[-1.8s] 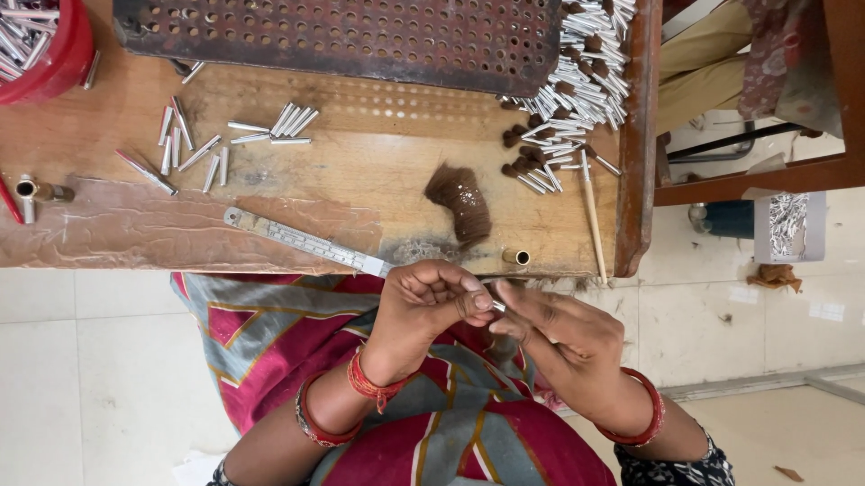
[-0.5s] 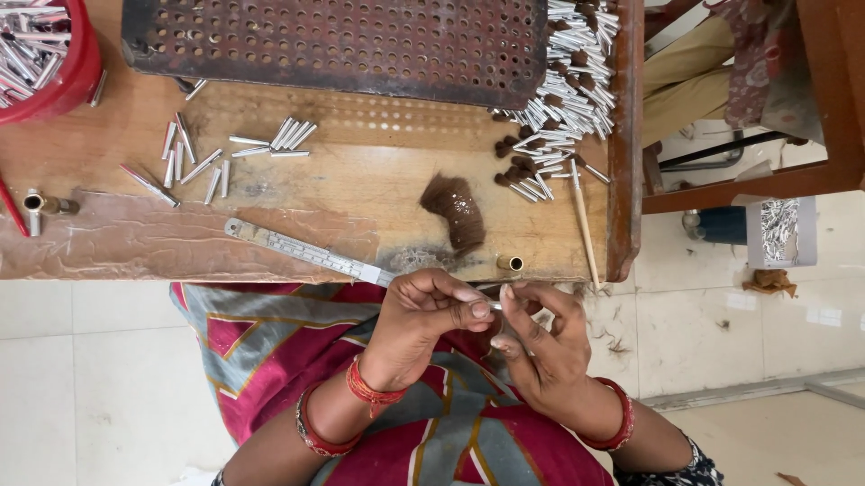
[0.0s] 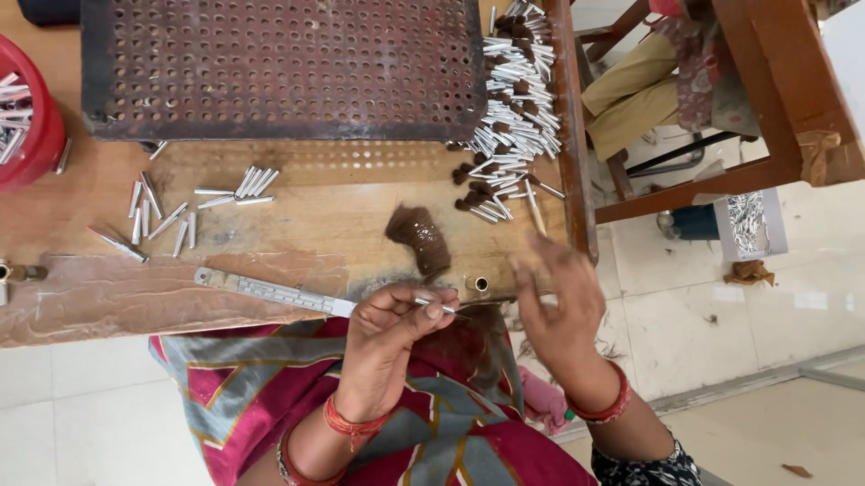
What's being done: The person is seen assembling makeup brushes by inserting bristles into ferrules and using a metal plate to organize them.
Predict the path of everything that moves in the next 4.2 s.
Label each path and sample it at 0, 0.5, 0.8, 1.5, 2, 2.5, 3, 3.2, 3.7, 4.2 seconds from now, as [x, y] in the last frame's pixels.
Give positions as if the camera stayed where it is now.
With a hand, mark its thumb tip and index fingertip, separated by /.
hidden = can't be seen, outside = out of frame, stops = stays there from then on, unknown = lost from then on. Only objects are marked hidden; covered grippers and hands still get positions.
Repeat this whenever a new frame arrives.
silver ferrule with brown bristles: [434, 305] [407, 278] [424, 286] [439, 280] [462, 296] [460, 300] [452, 304] [447, 314] [394, 313] [385, 310]
thin wooden stick: [537, 216] [492, 297] [469, 310] [546, 222] [556, 210] stops
left hand: [433, 312]/[435, 298] [408, 286]/[409, 271] [423, 293]/[420, 277] [438, 293]/[434, 278] [458, 311]/[452, 298] [458, 315]/[455, 302] [452, 321]/[435, 303] [439, 344]/[429, 329] [340, 329]/[336, 303] [327, 330]/[334, 299]
right hand: [510, 272]/[522, 247] [510, 294]/[501, 276] [492, 319]/[474, 299] [552, 253]/[543, 220] [471, 308]/[467, 292] [473, 303]/[471, 295] [460, 316]/[462, 303] [454, 327]/[454, 320] [414, 326]/[403, 308] [402, 322]/[389, 307]

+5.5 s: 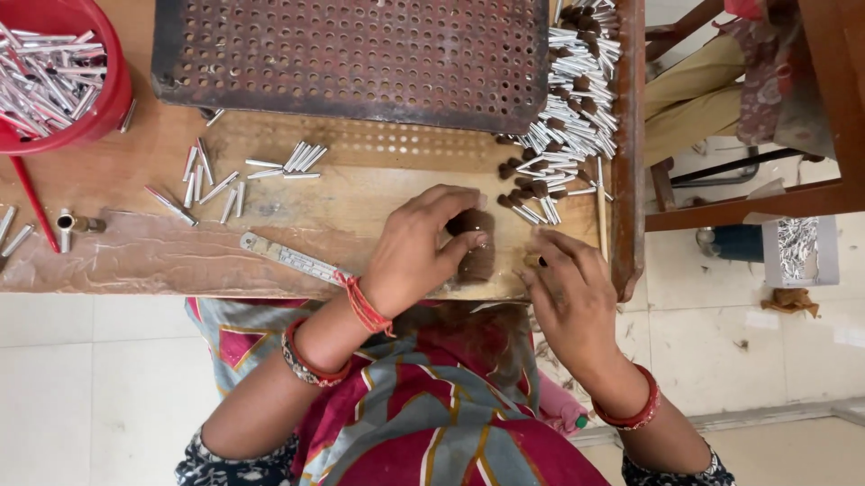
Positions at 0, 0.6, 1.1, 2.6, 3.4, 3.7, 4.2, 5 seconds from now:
large bundle of brown bristles: [473, 243] [475, 241] [473, 237] [481, 243] [474, 216] stops
small tuft of brown bristles: hidden hidden hidden hidden [462, 294] [481, 310] [494, 321] [530, 272]
left hand: [473, 237]/[476, 197] [450, 271]/[436, 199] [475, 273]/[444, 199] [475, 268]/[488, 193] [454, 295]/[449, 268] [470, 320]/[470, 307] [492, 327]/[494, 329] [522, 277]/[532, 256]
right hand: [523, 273]/[535, 242] [547, 285]/[517, 191] [504, 326]/[510, 266] [492, 300]/[486, 291] [486, 314]/[481, 298] [491, 326]/[490, 314] [506, 337]/[505, 316] [560, 274]/[560, 264]

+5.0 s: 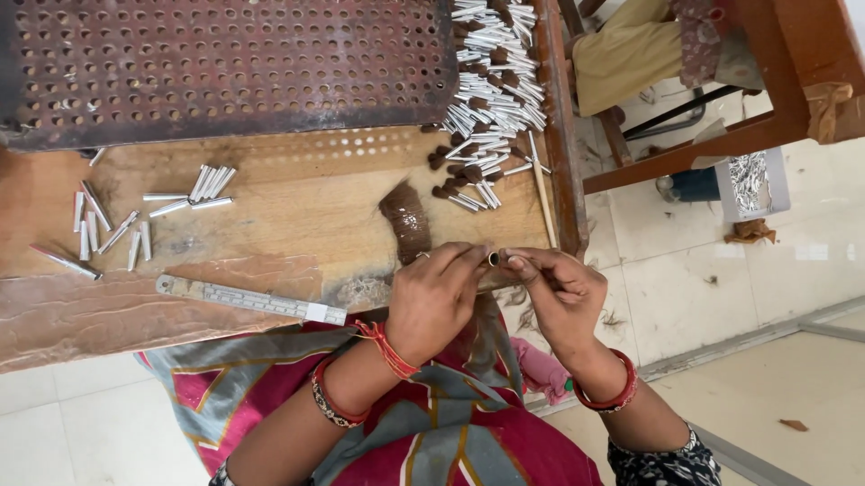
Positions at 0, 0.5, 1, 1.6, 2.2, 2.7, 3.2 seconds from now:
small brass cup mould: [497, 258] [491, 263] [489, 276] [485, 277] [469, 278] [462, 268] [456, 265]
left hand: [477, 271]/[482, 248] [468, 278]/[483, 254] [473, 289]/[480, 255] [466, 288]/[469, 238] [441, 287]/[438, 238] [429, 288]/[425, 245] [430, 288]/[424, 258]
right hand: [517, 261]/[515, 250] [504, 273]/[499, 257] [502, 290]/[505, 265] [483, 306]/[494, 257] [466, 295]/[469, 261] [462, 285]/[466, 254] [458, 283]/[461, 252]

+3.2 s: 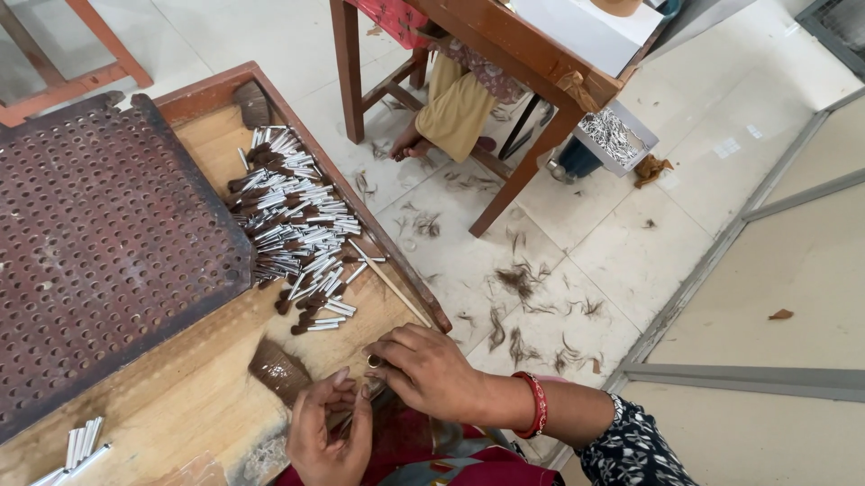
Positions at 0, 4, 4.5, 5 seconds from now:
small brass cup mould: [374, 360] [358, 389] [361, 361] [390, 337]
right hand: [383, 375]/[370, 348] [360, 388]/[356, 372] [358, 375]/[357, 350] [391, 349]/[389, 331]

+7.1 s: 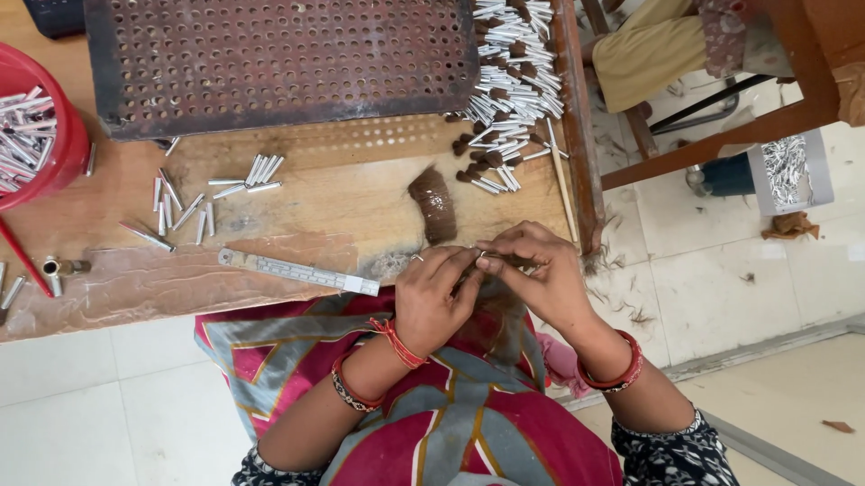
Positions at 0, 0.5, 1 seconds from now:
small tuft of brown bristles: [481, 257] [479, 276] [469, 293]
left hand: [477, 271]/[471, 253] [467, 287]/[474, 278] [463, 297]/[471, 301]
right hand: [485, 265]/[482, 244] [498, 275]/[490, 265] [485, 298]/[479, 291]

